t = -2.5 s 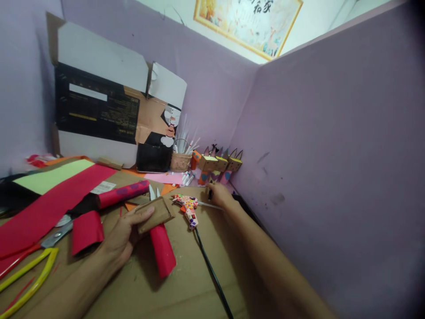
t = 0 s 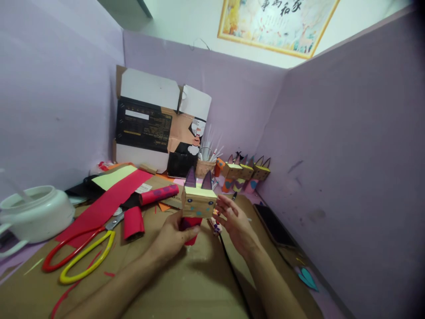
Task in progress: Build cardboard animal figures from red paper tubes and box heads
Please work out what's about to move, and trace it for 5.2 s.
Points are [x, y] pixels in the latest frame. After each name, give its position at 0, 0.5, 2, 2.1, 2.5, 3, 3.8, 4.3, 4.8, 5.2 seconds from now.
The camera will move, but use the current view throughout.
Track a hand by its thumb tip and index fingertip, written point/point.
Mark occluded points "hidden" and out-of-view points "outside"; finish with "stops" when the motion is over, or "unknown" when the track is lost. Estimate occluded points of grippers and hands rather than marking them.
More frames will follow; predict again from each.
cardboard cat figure with box head and red tube body: [196, 211] [199, 213] [188, 215] [188, 215] [189, 216] [189, 215] [191, 208] [196, 215] [202, 210] [206, 209]
right hand: [223, 208]/[217, 199] [198, 220]/[202, 193] [178, 245]/[181, 235] [178, 245]/[181, 236] [178, 247]/[182, 237] [180, 243]/[183, 233] [206, 224]/[207, 208] [211, 222]/[211, 191] [214, 210]/[214, 191] [218, 200]/[217, 199]

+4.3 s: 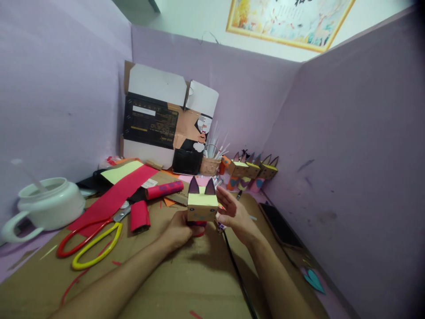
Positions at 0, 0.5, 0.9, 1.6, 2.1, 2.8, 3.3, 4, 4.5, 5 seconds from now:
cardboard cat figure with box head and red tube body: [201, 211] [207, 206] [211, 206] [208, 206] [204, 199] [206, 216] [211, 214] [198, 222] [197, 224] [205, 222]
left hand: [206, 230]/[207, 222] [207, 233]/[208, 214] [203, 215]/[203, 206] [207, 232]/[204, 217] [193, 222]/[191, 217] [178, 227]/[188, 223] [187, 201]/[191, 207] [180, 194]/[186, 215] [180, 194]/[186, 216] [187, 240]/[189, 230]
right hand: [217, 219]/[216, 188] [220, 206]/[219, 188] [224, 197]/[222, 195] [221, 200]/[218, 194] [229, 203]/[238, 192] [224, 234]/[222, 197] [224, 226]/[219, 210] [208, 235]/[209, 227] [208, 237]/[209, 230] [221, 228]/[215, 205]

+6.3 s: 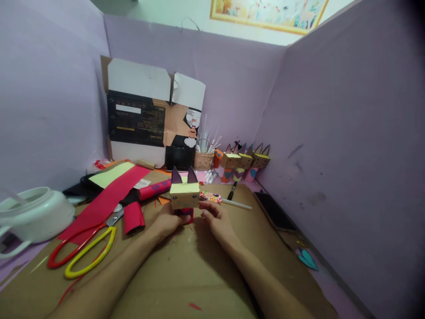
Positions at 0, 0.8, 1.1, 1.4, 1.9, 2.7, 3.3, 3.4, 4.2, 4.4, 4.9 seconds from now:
cardboard cat figure with box head and red tube body: [185, 200] [182, 200] [184, 197] [196, 201] [207, 203] [203, 206] [197, 221] [194, 216] [188, 211] [190, 211] [193, 212]
left hand: [194, 218]/[191, 206] [191, 219]/[188, 204] [193, 216]/[192, 203] [196, 219]/[199, 208] [202, 229]/[194, 196] [194, 225]/[194, 203] [197, 216]/[192, 189] [193, 209]/[188, 188] [185, 199]/[189, 192] [191, 203]/[195, 194] [197, 208]/[201, 197]
right hand: [203, 212]/[198, 204] [203, 211]/[201, 202] [205, 207]/[204, 200] [218, 198]/[219, 184] [213, 198]/[214, 189] [205, 205]/[207, 194] [203, 211]/[207, 189] [209, 204]/[210, 188] [181, 239]/[183, 231] [180, 244]/[183, 235] [183, 247]/[186, 237]

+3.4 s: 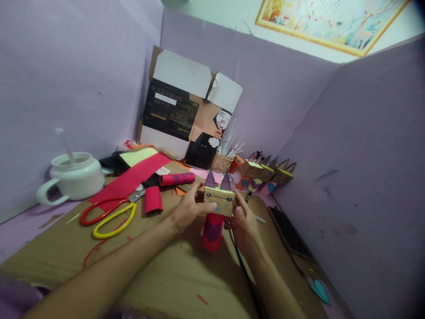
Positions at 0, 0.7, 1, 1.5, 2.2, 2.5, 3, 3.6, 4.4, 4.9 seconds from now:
cardboard cat figure with box head and red tube body: [216, 213] [212, 206] [213, 207] [218, 208] [206, 196] [205, 196] [204, 197] [221, 193] [219, 198] [220, 196]
left hand: [219, 205]/[212, 185] [213, 194]/[214, 188] [218, 199]/[220, 192] [224, 205]/[225, 196] [212, 202]/[206, 175] [210, 205]/[206, 178] [208, 185]/[207, 182] [214, 203]/[212, 199] [211, 214]/[216, 205] [215, 213]/[216, 206]
right hand: [235, 205]/[234, 190] [203, 230]/[201, 223] [201, 234]/[202, 227] [205, 238]/[206, 230] [230, 206]/[232, 200] [227, 207]/[229, 202] [219, 215]/[215, 205] [219, 215]/[215, 202] [232, 207]/[237, 189] [226, 210]/[231, 193]

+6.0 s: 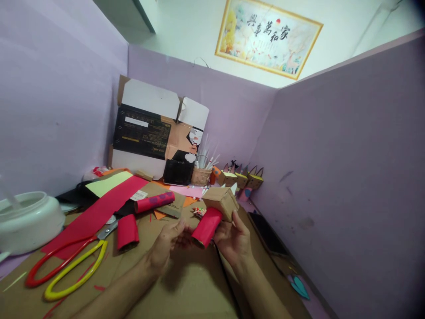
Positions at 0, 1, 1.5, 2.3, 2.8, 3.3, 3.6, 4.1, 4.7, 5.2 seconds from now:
cardboard cat figure with box head and red tube body: [215, 213] [256, 202] [232, 215] [211, 218] [209, 222] [207, 227] [206, 227] [207, 226] [214, 220] [211, 224]
long red paper tube with purple spots: [155, 202] [155, 202] [155, 202] [162, 202] [162, 218] [165, 223] stops
left hand: [188, 217]/[198, 234] [179, 224]/[179, 223] unknown
right hand: [233, 209]/[218, 207] [272, 204]/[265, 197] [248, 214]/[242, 205] [226, 223]/[221, 205] [222, 228]/[220, 209] [215, 233]/[216, 209] [213, 235]/[214, 210] [214, 241]/[216, 210] [223, 235]/[223, 206] [220, 236]/[219, 210]

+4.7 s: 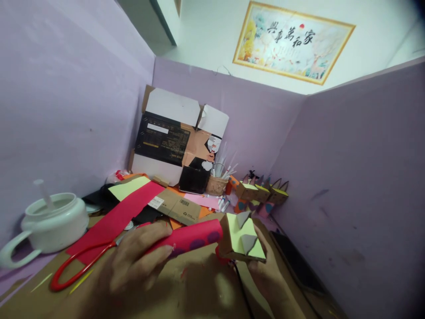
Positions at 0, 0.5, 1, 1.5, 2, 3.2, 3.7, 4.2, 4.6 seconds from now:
cardboard cat figure with box head and red tube body: [239, 241] [234, 245] [232, 246] [230, 246] stops
left hand: [159, 255]/[172, 248] [177, 236]/[172, 226] [180, 241]/[175, 228] [184, 236]/[178, 226] [182, 239]/[177, 228] [180, 238]/[173, 226] stops
right hand: [252, 263]/[248, 224] [248, 262]/[243, 228] [244, 263]/[240, 228] [240, 255]/[237, 230] [237, 258]/[234, 236] [237, 260]/[234, 237] [238, 260]/[232, 227] [238, 261]/[232, 230] [238, 262]/[233, 226]

